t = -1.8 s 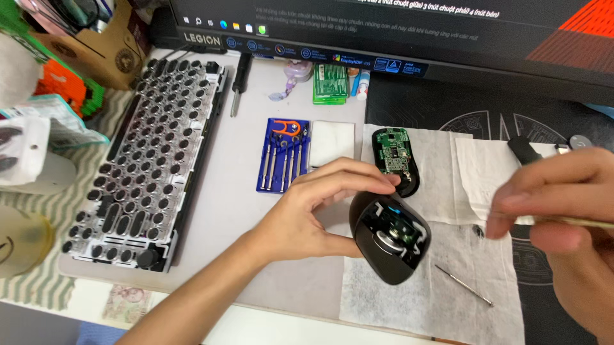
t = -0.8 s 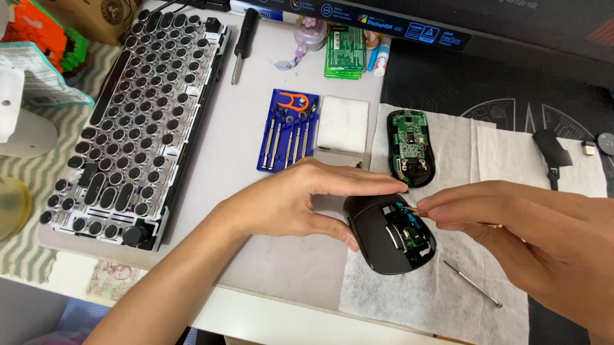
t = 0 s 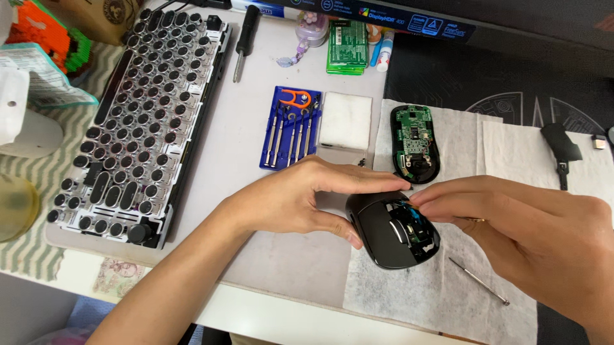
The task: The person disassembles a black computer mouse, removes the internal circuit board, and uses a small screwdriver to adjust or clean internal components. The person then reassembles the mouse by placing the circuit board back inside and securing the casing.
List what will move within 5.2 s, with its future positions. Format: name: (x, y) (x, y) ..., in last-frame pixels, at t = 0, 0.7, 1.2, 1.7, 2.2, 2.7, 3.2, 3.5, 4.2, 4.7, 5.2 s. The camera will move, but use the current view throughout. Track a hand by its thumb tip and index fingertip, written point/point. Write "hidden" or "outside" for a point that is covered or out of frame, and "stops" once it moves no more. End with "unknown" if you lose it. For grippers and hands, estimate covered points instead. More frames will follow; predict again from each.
black mouse top shell: (393, 229) (391, 232) (390, 232) (389, 236) (388, 237) (392, 225) (409, 223) (392, 210) (409, 224) (405, 226) (402, 224)
gold tweezers: (449, 212) (441, 214) (440, 217) (437, 217) (442, 217) (517, 203) (568, 253) (569, 268) (476, 249) (447, 249) (432, 254)
left hand: (359, 250)/(403, 183) (357, 253)/(402, 186) (355, 253)/(402, 188) (355, 256)/(401, 192) (353, 258)/(401, 193) (358, 256)/(403, 190) (383, 181)/(436, 199) (375, 159)/(430, 193) (394, 181)/(430, 217) (392, 186)/(415, 214) (391, 185)/(412, 210)
right hand: (448, 214)/(424, 211) (443, 222)/(418, 213) (446, 225)/(419, 211) (455, 216)/(424, 215) (461, 209)/(431, 216) (518, 199)/(504, 205) (568, 249)/(567, 253) (577, 266)/(581, 271) (471, 243)/(471, 238) (446, 229)/(437, 237) (433, 236)/(422, 245)

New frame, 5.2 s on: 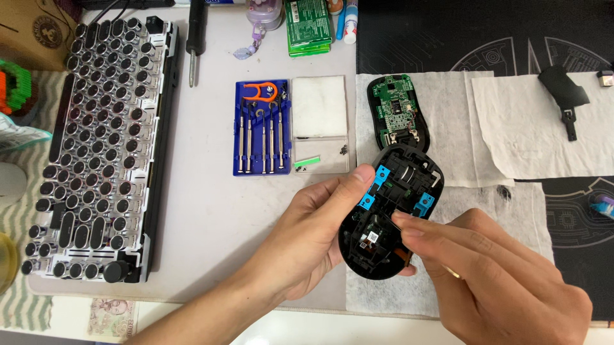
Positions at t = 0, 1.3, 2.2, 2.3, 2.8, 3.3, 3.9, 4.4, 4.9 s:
black mouse top shell: (390, 212) (395, 219) (397, 232) (397, 232) (397, 235) stops
gold tweezers: (424, 244) hidden (393, 242) (393, 242) (395, 239) (395, 244) (423, 240) (448, 237) (448, 238)
left hand: (370, 171)/(400, 193) (374, 178)/(384, 210) (381, 185)/(401, 221) (382, 184)/(400, 220) (381, 184)/(395, 220) (384, 187)/(391, 221) (387, 193)/(386, 220) (388, 195)/(378, 225) (389, 196)/(387, 223)
right hand: (423, 223)/(411, 236) (442, 232)/(410, 242) (434, 297)/(414, 279) (438, 301)/(413, 280) (443, 298)/(422, 268) (445, 299)/(422, 275) (456, 274)/(420, 262) (443, 220)/(428, 235) (443, 221)/(432, 235)

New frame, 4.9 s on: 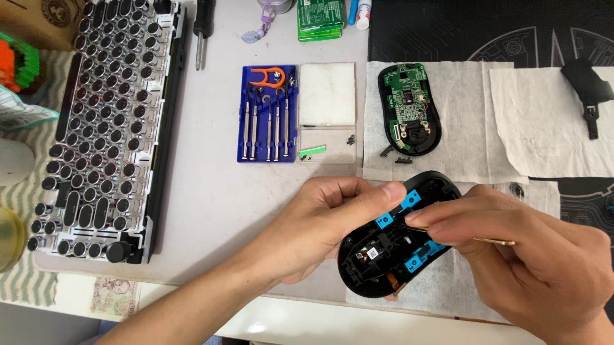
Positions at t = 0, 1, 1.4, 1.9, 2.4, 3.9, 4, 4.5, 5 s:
black mouse top shell: (402, 234) (398, 235) (398, 236) (399, 236) (400, 233) (390, 210) (390, 206) (393, 198) (394, 202)
gold tweezers: (459, 235) (448, 246) (446, 247) (447, 246) (446, 234) (540, 182) (535, 195) (508, 212) (508, 212)
small silver precision screwdriver: hidden hidden hidden hidden hidden (503, 259) (503, 259) (492, 255) (556, 238)
left hand: (398, 189)/(394, 217) (399, 190)/(403, 225) (401, 190)/(407, 221) (402, 191)/(405, 223) (400, 188)/(393, 219) (381, 166)/(394, 198) (376, 164)/(392, 201) (355, 162)/(372, 188) (372, 158)/(393, 191)
right hand: (453, 217)/(442, 232) (449, 222)/(423, 239) (449, 219)/(424, 244) (444, 224)/(424, 243) (434, 221)/(428, 236) (567, 191)/(576, 182) (549, 206)/(556, 201) (501, 261)/(503, 256) (563, 252)/(563, 232)

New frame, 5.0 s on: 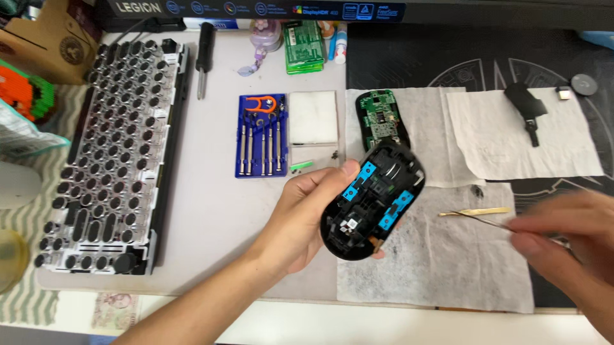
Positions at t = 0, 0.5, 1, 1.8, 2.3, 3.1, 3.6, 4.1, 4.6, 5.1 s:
black mouse top shell: (372, 201) (365, 216) (363, 217) (362, 216) (360, 211) (362, 212) (377, 201) (365, 193) (351, 180) (360, 180)
small silver precision screwdriver: (508, 228) (394, 196) (387, 197) hidden hidden hidden (463, 186) (448, 236) (440, 245) (437, 239)
left hand: (352, 165)/(372, 193) (365, 176)/(379, 199) (364, 179)/(380, 199) (366, 178)/(375, 203) (360, 170)/(374, 197) (362, 175)/(375, 200) (360, 173)/(376, 184) (339, 177)/(378, 162) (326, 153)/(352, 130) (370, 209)/(380, 181)
right hand: (517, 240)/(514, 223) (396, 205)/(391, 193) (392, 201)/(381, 193) (356, 210)/(400, 211) (368, 215)/(381, 189) (371, 210)/(406, 214) (457, 194)/(450, 186) (452, 246)/(441, 241) (442, 255)/(435, 250) (438, 248)/(431, 248)

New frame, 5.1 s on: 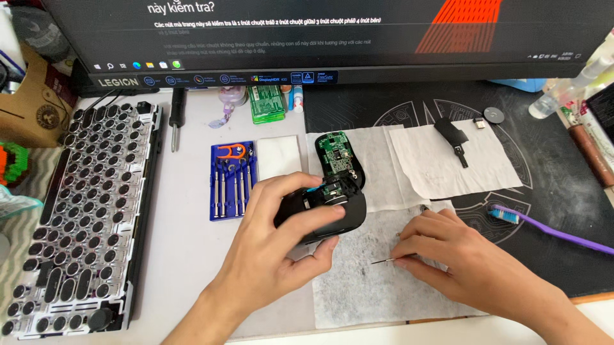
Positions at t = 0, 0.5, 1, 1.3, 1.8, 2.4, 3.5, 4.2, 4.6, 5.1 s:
black mouse top shell: (320, 210) (321, 222) (308, 211) (312, 213) (314, 234) (318, 235) (320, 242) (323, 241) (326, 243) (324, 238)
small silver precision screwdriver: (401, 257) (393, 258) stops
black mouse button cover: (452, 136) (452, 136) (455, 134) (442, 152) (383, 201) (374, 201) (367, 207) (379, 217) (375, 224) (372, 219)
left hand: (334, 234)/(336, 209) (333, 240)/(339, 204) (281, 185)/(324, 185) (286, 184)/(323, 182) (276, 187)/(349, 191) (287, 186)/(363, 191) (311, 203)/(337, 235) (303, 204)/(336, 224) (304, 202)/(287, 248) (314, 208)/(324, 242)
right hand: (400, 264)/(395, 265) (408, 249)/(402, 244) (438, 139)/(455, 118) (447, 160)/(436, 125) (387, 221)/(371, 159) (373, 231)/(359, 167) (378, 220)/(365, 195) (385, 221)/(372, 206) (382, 232)/(366, 224) (381, 229)/(367, 221)

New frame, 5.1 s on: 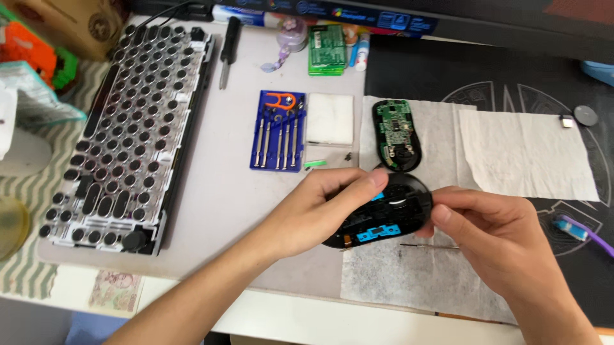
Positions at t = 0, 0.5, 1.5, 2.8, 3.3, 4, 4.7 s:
black mouse top shell: (377, 211) (384, 213) (390, 210) (370, 190) (374, 180) (407, 212) (418, 236)
left hand: (382, 176)/(381, 216) (386, 185)/(396, 204) (387, 184)/(407, 192) (346, 156)/(388, 157) (352, 166)/(377, 141) (389, 251)/(392, 155) (360, 193)/(395, 185)
right hand: (439, 214)/(422, 204) (441, 219)/(436, 215) (442, 217)/(443, 205) (482, 235)/(472, 219) (409, 293)/(436, 190) (403, 259)/(444, 175) (424, 268)/(443, 195)

